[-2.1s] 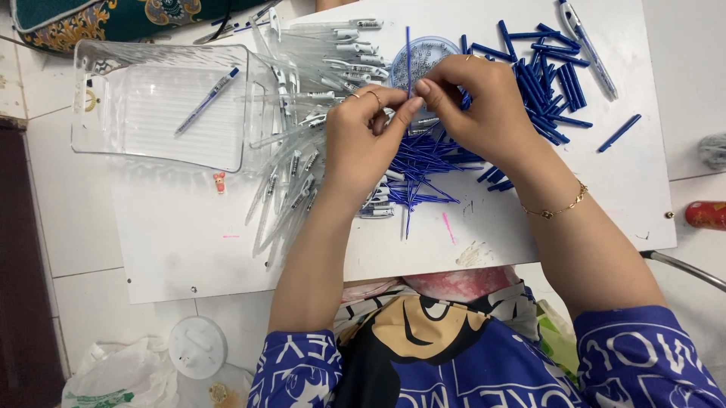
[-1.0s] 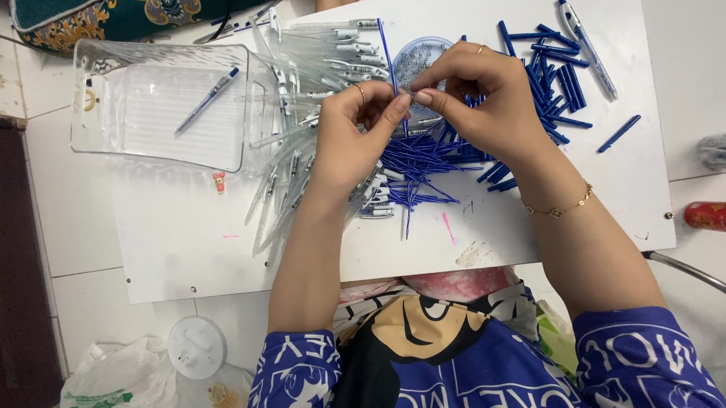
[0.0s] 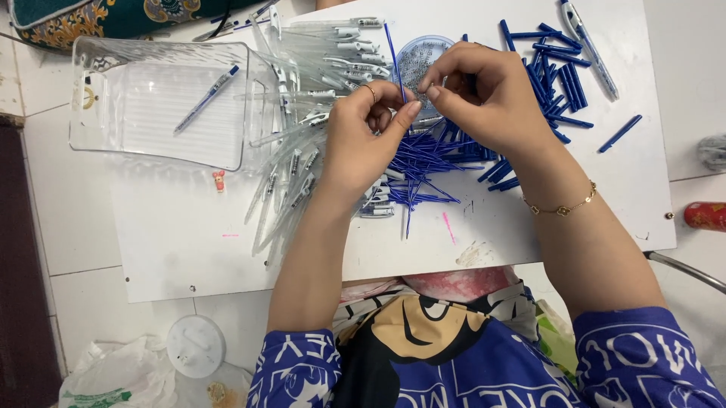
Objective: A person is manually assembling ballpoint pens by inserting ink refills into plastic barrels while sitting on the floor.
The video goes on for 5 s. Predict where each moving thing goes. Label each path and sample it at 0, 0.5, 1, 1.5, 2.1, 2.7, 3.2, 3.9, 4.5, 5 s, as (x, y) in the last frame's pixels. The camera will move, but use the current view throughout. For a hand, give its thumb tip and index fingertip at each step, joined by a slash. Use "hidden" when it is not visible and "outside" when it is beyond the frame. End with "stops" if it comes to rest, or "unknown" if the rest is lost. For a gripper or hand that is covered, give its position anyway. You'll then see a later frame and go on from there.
blue ink refill: (397, 68) (387, 70) (385, 70) (385, 67) (381, 66) (375, 68) (345, 75) (356, 80) (370, 92) (382, 71)
left hand: (417, 110)/(412, 104) (410, 107)/(406, 98) (409, 105)/(405, 96) (410, 103)/(406, 94) (407, 101)/(403, 95) (402, 94)/(396, 91) (386, 84)/(374, 80) (395, 89)/(380, 81) (407, 103)/(399, 96) (418, 113)/(411, 97)
right hand: (430, 98)/(427, 93) (422, 90)/(432, 91) (422, 93)/(426, 94) (425, 84)/(443, 85) (434, 87)/(413, 83) (414, 106)/(408, 99) (412, 107)/(405, 101) (412, 112)/(407, 106) (408, 116)/(401, 107) (420, 102)/(413, 108)

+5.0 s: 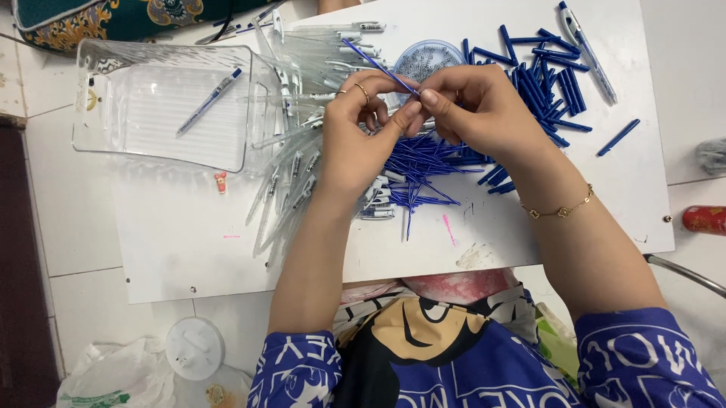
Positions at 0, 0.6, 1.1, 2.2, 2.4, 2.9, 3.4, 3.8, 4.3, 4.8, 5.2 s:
blue ink refill: (383, 69) (398, 46) (421, 83) (419, 75) (427, 78) (419, 84) (426, 87) (428, 81) (445, 66) (448, 70) (448, 72)
dark blue pen plunger: hidden (479, 77) (467, 50) (500, 23) (495, 28) (482, 37) (489, 26) (497, 30) (505, 31) (514, 26) (514, 24)
left hand: (419, 111)/(412, 95) (397, 100)/(399, 78) (383, 115)/(394, 100) (377, 111)/(387, 99) (383, 114)/(393, 101) (385, 114)/(395, 102) (385, 113)/(393, 102) (389, 109)/(397, 99) (354, 77)/(353, 99) (392, 176)/(382, 145) (393, 117)/(394, 109)
right hand: (420, 100)/(414, 107) (483, 54)/(457, 42) (456, 60)/(458, 57) (469, 42)/(477, 33) (469, 41)/(468, 34) (449, 58)/(456, 49) (456, 52)/(463, 46) (460, 51)/(465, 39) (494, 23)/(473, 33) (506, 19)/(485, 25) (504, 21)/(488, 25)

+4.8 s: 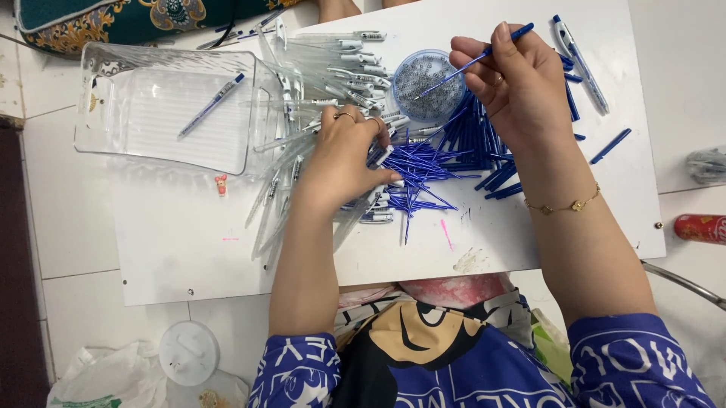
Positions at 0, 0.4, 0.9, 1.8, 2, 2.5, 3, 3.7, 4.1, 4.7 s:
blue ink refill: (448, 78) (448, 80) (459, 74) (441, 90) (434, 95) hidden hidden hidden hidden hidden
dark blue pen plunger: (513, 37) (513, 36) (533, 27) (507, 38) (477, 57) (417, 104) (402, 101) hidden hidden hidden
clear pen barrel with white clip: hidden (367, 128) (372, 128) (382, 127) (384, 130) (378, 128) (366, 120) (252, 103) (248, 113) (242, 129)
left hand: (391, 181)/(382, 150) (394, 122)/(395, 115) (416, 124)/(406, 104) (421, 120)/(414, 110) (421, 120)/(417, 108) (417, 119)/(412, 107) (399, 111)/(395, 100) (274, 90)/(276, 78) (260, 88)/(257, 69) (400, 132)/(401, 122)
right hand: (505, 31)/(485, 36) (503, 32)/(488, 37) (520, 27)/(506, 27) (470, 53)/outside (446, 71)/(458, 32) (440, 105)/(396, 68) (422, 132)/(396, 61) (445, 101)/(436, 86) (450, 98)/(440, 89) (448, 95)/(440, 92)

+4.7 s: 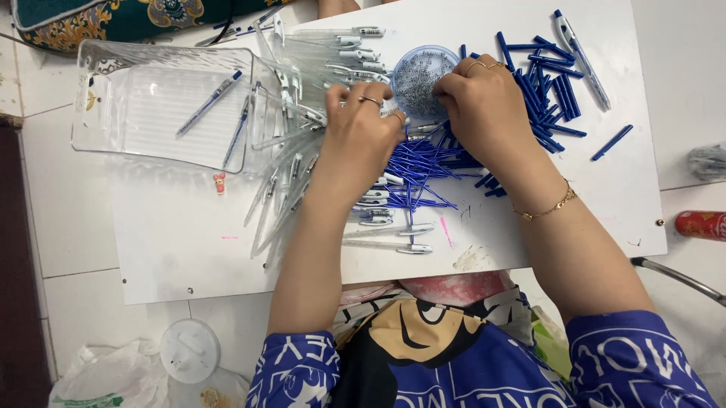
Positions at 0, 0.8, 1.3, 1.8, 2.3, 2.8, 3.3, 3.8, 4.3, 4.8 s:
left hand: (399, 130)/(400, 121) (396, 140)/(408, 134) (374, 99)/(375, 93) (405, 107)/(384, 109) (390, 105)/(389, 93) (391, 115)/(393, 101) (389, 113)/(385, 103) (388, 108)/(386, 100) stops
right hand: (447, 92)/(439, 90) (464, 70)/(445, 76) (466, 66)/(454, 68) (460, 76)/(448, 71) (446, 86)/(443, 74) (434, 103)/(429, 95) (440, 80)/(439, 80) (442, 62)/(443, 65) (433, 72)/(433, 75) (446, 58)/(447, 60)

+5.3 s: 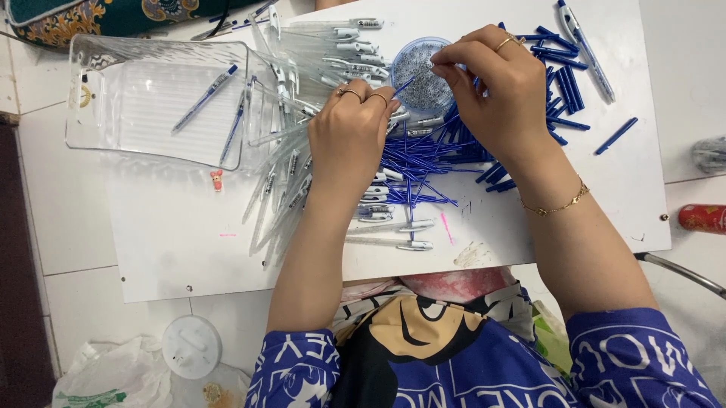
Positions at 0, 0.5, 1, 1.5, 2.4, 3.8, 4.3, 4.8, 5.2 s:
blue ink refill: (394, 93) (394, 93) (395, 98) (384, 88) (353, 61) (417, 85) (409, 97) (361, 116) (381, 100)
clear pen barrel with white clip: hidden hidden hidden hidden hidden (476, 31) (456, 51) (342, 33) (312, 59)
dark blue pen plunger: hidden hidden hidden hidden hidden hidden hidden (488, 51) (477, 68)
left hand: (388, 99)/(386, 93) (387, 99)/(387, 94) (386, 102)/(388, 99) (375, 92)/(378, 85) (353, 73)/(352, 66) (406, 94)/(404, 95) (417, 95)/(408, 86) (355, 77)/(363, 58) (358, 79)/(362, 79)
right hand: (439, 59)/(440, 61) (437, 61)/(437, 64) (424, 82)/(421, 86) (425, 80)/(423, 62) (394, 134)/(395, 122) (472, 48)/(459, 31) (430, 91)/(425, 80) (492, 77)/(488, 47) (491, 72)/(489, 59)

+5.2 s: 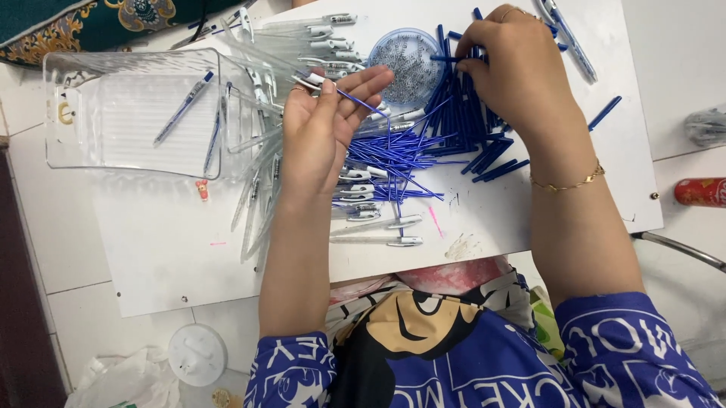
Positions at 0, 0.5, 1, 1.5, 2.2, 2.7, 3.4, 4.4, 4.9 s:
blue ink refill: (354, 99) (338, 85) (345, 88) (344, 87) (349, 88) (332, 72) (324, 64) (290, 41) hidden
clear pen barrel with white clip: (279, 62) (252, 80) (257, 79) (259, 78) (274, 72) (304, 58) (319, 61) (290, 41) (172, 91)
dark blue pen plunger: (451, 59) (402, 90) (402, 89) (395, 96) (394, 96) (388, 98) (399, 101) hidden hidden
left hand: (328, 79)/(332, 78) (300, 77)/(306, 83) (309, 77)/(316, 80) (310, 79)/(316, 86) (324, 79)/(325, 73) (362, 89)/(361, 68) (383, 98)/(382, 76) (366, 74)/(367, 61) (165, 101)/(164, 73)
right hand: (466, 62)/(463, 49) (420, 101)/(417, 87) (420, 100)/(417, 86) (414, 104)/(410, 91) (411, 105)/(409, 92) (402, 109)/(404, 99) (403, 120)/(397, 101) (425, 82)/(413, 82) (409, 95)/(409, 89)

